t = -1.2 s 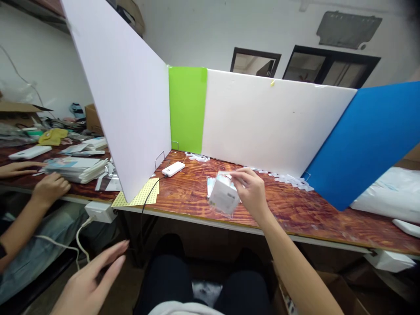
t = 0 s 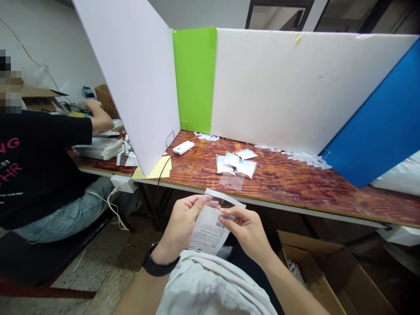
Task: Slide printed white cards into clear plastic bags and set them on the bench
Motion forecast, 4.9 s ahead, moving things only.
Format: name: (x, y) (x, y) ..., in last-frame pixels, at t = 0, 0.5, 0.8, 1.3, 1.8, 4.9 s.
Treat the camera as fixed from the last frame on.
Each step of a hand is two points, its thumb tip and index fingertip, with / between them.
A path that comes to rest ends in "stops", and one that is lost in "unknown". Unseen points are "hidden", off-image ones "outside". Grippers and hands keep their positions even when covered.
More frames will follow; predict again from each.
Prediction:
printed white card in clear bag: (210, 227) (205, 225) (211, 227) (217, 224) (228, 228) hidden
left hand: (209, 197)/(213, 198) (201, 196)/(200, 192) (207, 195)/(206, 192) (213, 201)/(214, 199) (226, 216)/(233, 208) unknown
right hand: (219, 218)/(219, 214) (222, 218)/(221, 212) (227, 218)/(224, 211) (238, 214)/(233, 206) (235, 212)/(225, 211) unknown

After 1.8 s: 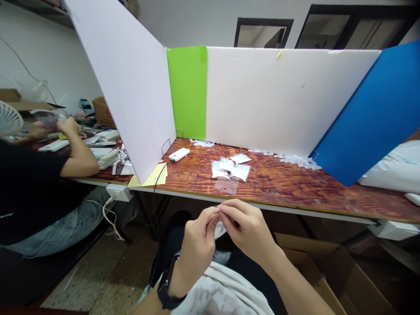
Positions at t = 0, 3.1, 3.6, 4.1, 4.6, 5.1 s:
small cardboard box with red logo: hidden hidden (299, 176) (278, 165) stops
printed white card in clear bag: (219, 227) hidden (209, 234) (208, 220) (219, 221) (231, 292)

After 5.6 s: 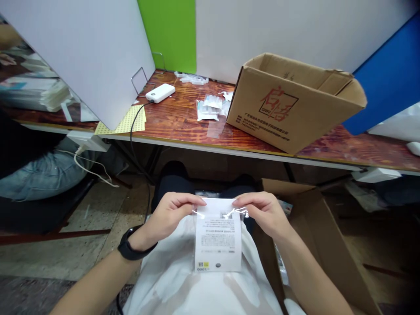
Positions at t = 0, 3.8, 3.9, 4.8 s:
printed white card in clear bag: hidden (205, 99) (206, 95) (218, 92)
right hand: (242, 206)/(233, 206) (212, 103)/(206, 105) (216, 92)/(211, 95) (228, 80)/(227, 73)

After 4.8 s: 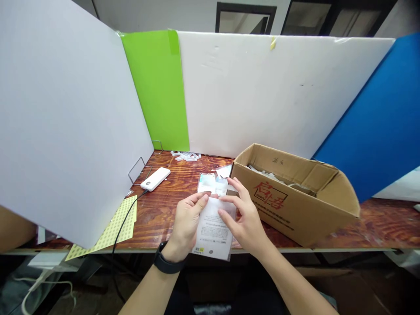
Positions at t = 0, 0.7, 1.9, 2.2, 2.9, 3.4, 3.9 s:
printed white card in clear bag: (213, 227) (220, 225) (205, 245) (218, 269) outside outside outside
left hand: (210, 195)/(213, 194) (217, 210)/(220, 200) (197, 215)/(194, 210) (206, 231)/(206, 224) outside outside outside
right hand: (222, 210)/(219, 202) (222, 202)/(214, 201) (258, 179)/(252, 176) (232, 238)/(224, 238) (240, 314)/outside outside outside

